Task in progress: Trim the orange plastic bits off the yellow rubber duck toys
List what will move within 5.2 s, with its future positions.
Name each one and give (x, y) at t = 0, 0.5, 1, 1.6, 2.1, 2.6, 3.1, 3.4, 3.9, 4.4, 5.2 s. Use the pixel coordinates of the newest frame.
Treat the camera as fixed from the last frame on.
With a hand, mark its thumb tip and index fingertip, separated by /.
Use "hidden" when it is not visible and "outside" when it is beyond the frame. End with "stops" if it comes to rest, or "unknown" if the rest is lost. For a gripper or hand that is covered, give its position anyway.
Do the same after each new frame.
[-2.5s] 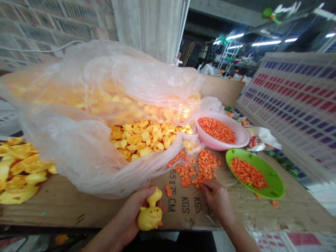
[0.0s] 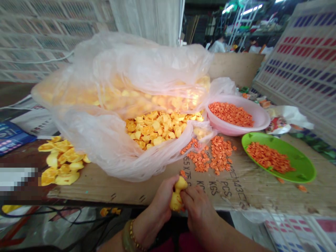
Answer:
yellow toy duck: hidden hidden (182, 139) (183, 162) (197, 186) (181, 200) (167, 193) (169, 190) (173, 192) (172, 196) (174, 196)
yellow toy duck: hidden hidden (182, 133) (175, 168) (180, 192) (169, 146) stops
small orange plastic beak: hidden hidden hidden hidden hidden hidden hidden (183, 192) (181, 195) (181, 204) (181, 209)
right hand: (186, 213)/(175, 207) (171, 132)/(172, 134) (187, 143)/(182, 147) (205, 162)/(202, 167) (195, 184)/(193, 176) (193, 188)/(189, 196) (199, 176)/(198, 178) (188, 189)/(185, 194) (186, 200)/(177, 204) (189, 209)/(183, 211) (200, 174)/(198, 178)

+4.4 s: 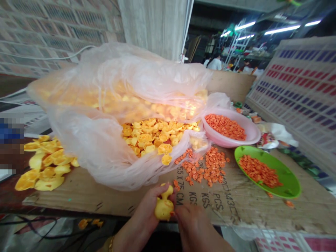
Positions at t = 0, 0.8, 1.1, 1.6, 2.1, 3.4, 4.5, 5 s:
yellow toy duck: (165, 153) (165, 153) (165, 153) (165, 153) (165, 153) (170, 217) (164, 202) (166, 202)
small orange plastic beak: hidden hidden hidden hidden hidden hidden (172, 195) (176, 204)
left hand: (173, 184)/(172, 186) (169, 184)/(174, 186) (170, 183)/(175, 186) (176, 185)/(174, 190) (176, 185)/(176, 189) (169, 222)/(178, 208) (172, 181)/(170, 185) (171, 181)/(173, 186)
right hand: (180, 220)/(174, 222) (193, 182)/(191, 187) (178, 201)/(174, 200) (183, 208)/(176, 216) (185, 215)/(175, 221) (171, 211)/(172, 229) (173, 194)/(173, 195) (179, 204)/(174, 209)

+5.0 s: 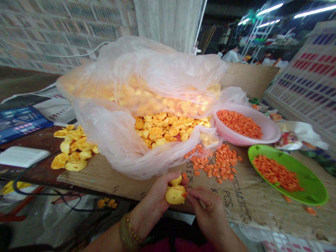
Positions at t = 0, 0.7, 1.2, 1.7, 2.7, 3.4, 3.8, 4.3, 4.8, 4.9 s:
yellow toy duck: (175, 192) (172, 197) (178, 193) (178, 199) (177, 203) (176, 204) (174, 201) hidden hidden hidden
yellow toy duck: hidden hidden hidden hidden hidden hidden hidden hidden (178, 148) (169, 194)
small orange plastic beak: (185, 195) (181, 203) (186, 203) (186, 215) (185, 218) (184, 220) hidden hidden hidden hidden
left hand: (180, 173)/(182, 178) (179, 177)/(173, 181) (188, 175)/(180, 178) (180, 175)/(181, 181) (185, 182)/(180, 187) (185, 182)/(180, 186) (183, 179)/(179, 185) unknown
right hand: (188, 195)/(183, 199) (187, 208)/(182, 213) (204, 193)/(202, 203) (209, 182)/(209, 189) (188, 203)/(183, 213) (190, 208)/(181, 216) (190, 215)/(177, 214) (177, 132)/(175, 135) (181, 140)/(177, 134) (174, 170)/(168, 170)

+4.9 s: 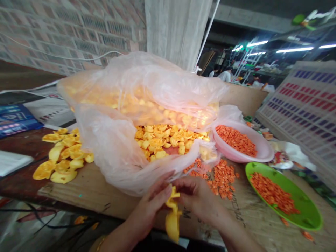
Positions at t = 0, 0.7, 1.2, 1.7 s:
small orange plastic beak: hidden (185, 206) (186, 220) (182, 224)
left hand: (171, 189)/(174, 183) (175, 183)/(173, 195) (181, 191)/(180, 200) (181, 193)/(177, 202)
right hand: (178, 188)/(172, 188) (188, 202)/(184, 204) (192, 219)/(188, 224) (189, 225)/(182, 231)

